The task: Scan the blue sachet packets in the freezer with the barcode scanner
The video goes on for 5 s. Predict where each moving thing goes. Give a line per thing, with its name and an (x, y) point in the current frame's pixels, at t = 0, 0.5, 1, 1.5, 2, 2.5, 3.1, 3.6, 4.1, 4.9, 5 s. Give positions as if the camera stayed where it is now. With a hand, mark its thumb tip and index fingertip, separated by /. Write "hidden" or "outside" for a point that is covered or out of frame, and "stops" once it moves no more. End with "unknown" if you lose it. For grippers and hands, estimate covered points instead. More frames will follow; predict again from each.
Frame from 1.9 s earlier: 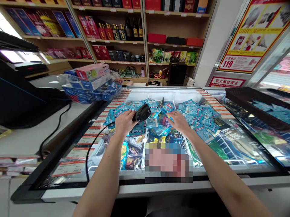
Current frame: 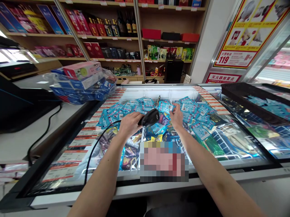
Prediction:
black barcode scanner: (150, 118) (151, 119) (142, 115) (139, 113) (136, 111) (134, 110) (135, 111) (139, 113) (146, 117) (150, 118) (150, 118)
blue sachet packet: (166, 107) (166, 107) (171, 106) (183, 108) hidden hidden hidden hidden hidden hidden hidden
blue sachet packet: hidden hidden hidden hidden hidden (155, 125) (153, 121) (156, 119) (160, 111) (164, 108) (164, 108)
left hand: (143, 122)/(145, 117) (143, 122)/(146, 118) (137, 120)/(137, 114) (134, 119)/(133, 114) (132, 118)/(130, 113) (129, 117)/(128, 114) (131, 118)/(129, 113) (133, 119)/(133, 114) (140, 122)/(141, 117) (143, 122)/(144, 117) (144, 122)/(145, 118)
right hand: (172, 111)/(173, 105) (172, 111)/(173, 105) (177, 110)/(177, 101) (182, 109)/(183, 103) (175, 110)/(176, 106) (156, 126)/(152, 117) (157, 120)/(158, 118) (157, 123)/(158, 113) (165, 114)/(167, 103) (169, 111)/(167, 112) (169, 111)/(168, 112)

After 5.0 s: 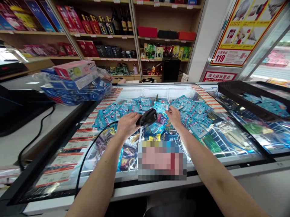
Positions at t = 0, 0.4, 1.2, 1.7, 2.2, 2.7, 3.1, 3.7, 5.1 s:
black barcode scanner: (148, 118) (149, 118) (149, 117) (150, 120) (143, 116) (132, 110) (126, 108) (135, 112) (151, 120)
blue sachet packet: (161, 107) (162, 107) (162, 107) (162, 107) (171, 108) hidden hidden hidden hidden
blue sachet packet: hidden hidden hidden hidden hidden (130, 129) (129, 129) (153, 119) (167, 112)
left hand: (141, 122)/(142, 118) (143, 123)/(144, 118) (143, 122)/(144, 117) (144, 122)/(145, 118) (136, 120)/(137, 115) (128, 118)/(127, 114) (123, 116)/(120, 112) (130, 118)/(129, 114) (144, 124)/(146, 120)
right hand: (166, 111)/(165, 112) (166, 111)/(166, 112) (166, 111)/(166, 113) (167, 110)/(168, 103) (171, 112)/(171, 106) (154, 122)/(150, 120) (139, 134)/(132, 131) (153, 128)/(156, 117) (173, 114)/(172, 108)

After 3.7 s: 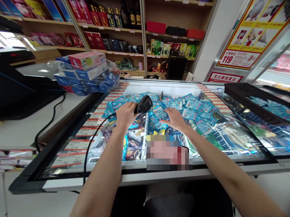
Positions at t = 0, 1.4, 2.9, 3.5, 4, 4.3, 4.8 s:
black barcode scanner: (144, 105) (159, 114) (159, 114) (159, 114) (155, 110) (155, 110) (153, 110)
blue sachet packet: (160, 113) (174, 107) (174, 107) (174, 108) (180, 106) (177, 108) hidden
left hand: (139, 111)/(138, 106) (152, 117)/(154, 113) (153, 117)/(154, 113) (153, 118)/(154, 113) (149, 114)/(150, 110) (149, 114)/(150, 110) (147, 114)/(148, 109)
right hand: (160, 121)/(163, 112) (180, 110)/(180, 104) (181, 110)/(181, 104) (181, 110)/(181, 104) (184, 110)/(184, 102) (178, 112)/(176, 109) (185, 111)/(183, 108)

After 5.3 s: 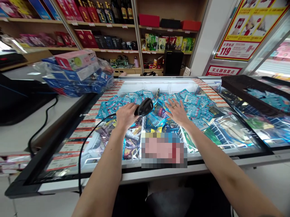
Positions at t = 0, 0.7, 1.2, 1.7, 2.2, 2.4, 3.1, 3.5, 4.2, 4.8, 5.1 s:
black barcode scanner: (145, 108) (137, 106) (138, 105) (141, 107) (147, 111) (149, 112) (148, 111) (149, 112) (140, 105) stops
blue sachet packet: hidden (151, 100) (154, 103) (157, 99) (166, 103) (166, 103) (166, 103) (166, 103) (183, 102) hidden hidden
left hand: (139, 112)/(139, 108) (132, 112)/(132, 107) (133, 111)/(132, 107) (135, 112)/(135, 107) (140, 115)/(142, 110) (141, 115)/(143, 111) (142, 115)/(143, 111) (142, 115)/(144, 111) (135, 112)/(134, 107) stops
right hand: (166, 112)/(165, 104) (153, 106)/(150, 101) (153, 107)/(157, 101) (160, 102)/(163, 98) (173, 105)/(173, 99) (172, 105)/(172, 99) (172, 105)/(172, 99) (172, 105)/(172, 99) (181, 104)/(186, 100) (155, 116)/(154, 109) (159, 113)/(160, 110)

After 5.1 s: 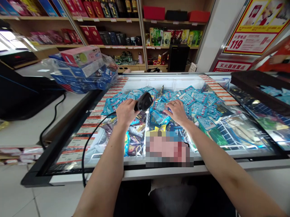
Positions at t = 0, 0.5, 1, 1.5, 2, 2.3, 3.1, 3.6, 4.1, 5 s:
black barcode scanner: (144, 102) (149, 106) (150, 107) (154, 109) (154, 108) (155, 108) (150, 104) (146, 103) (140, 99) (135, 100)
blue sachet packet: (161, 107) (163, 107) (166, 103) (167, 99) (171, 98) (171, 97) (180, 96) (196, 97) hidden hidden
left hand: (139, 108)/(138, 104) (142, 110)/(143, 106) (144, 111)/(145, 106) (146, 112)/(149, 108) (147, 111)/(149, 106) (148, 111)/(150, 108) (142, 110)/(144, 105) (140, 108)/(140, 104) (136, 106)/(134, 103) (131, 107)/(130, 103)
right hand: (164, 110)/(164, 107) (163, 111)/(168, 103) (167, 107)/(170, 98) (174, 102)/(174, 102) (177, 100)/(177, 101) (177, 100)/(176, 102) (184, 97)/(187, 94) (193, 98)/(195, 95) (186, 100)/(186, 98) (156, 98)/(155, 93)

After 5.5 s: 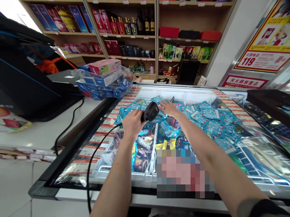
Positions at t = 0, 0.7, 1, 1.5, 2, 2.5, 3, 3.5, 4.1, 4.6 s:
black barcode scanner: (150, 112) (153, 113) (156, 115) (157, 115) (167, 120) (169, 121) (174, 120) (176, 120) (168, 119) (160, 116)
blue sachet packet: (159, 102) (169, 110) (170, 110) (173, 108) (190, 111) (192, 109) (192, 109) (192, 109) (195, 110) (204, 114)
left hand: (144, 119)/(145, 114) (148, 120)/(147, 115) (150, 121)/(150, 116) (150, 121)/(151, 116) (160, 124)/(161, 120) (163, 125)/(164, 120) (166, 123)/(168, 118) (168, 124)/(169, 119) (161, 123)/(162, 118) (154, 122)/(154, 116)
right hand: (158, 106)/(160, 101) (169, 114)/(170, 110) (171, 113)/(175, 108) (174, 114)/(178, 105) (196, 114)/(197, 110) (198, 114)/(198, 111) (198, 114)/(197, 110) (198, 114)/(197, 111) (203, 113)/(198, 110) (203, 115)/(205, 111)

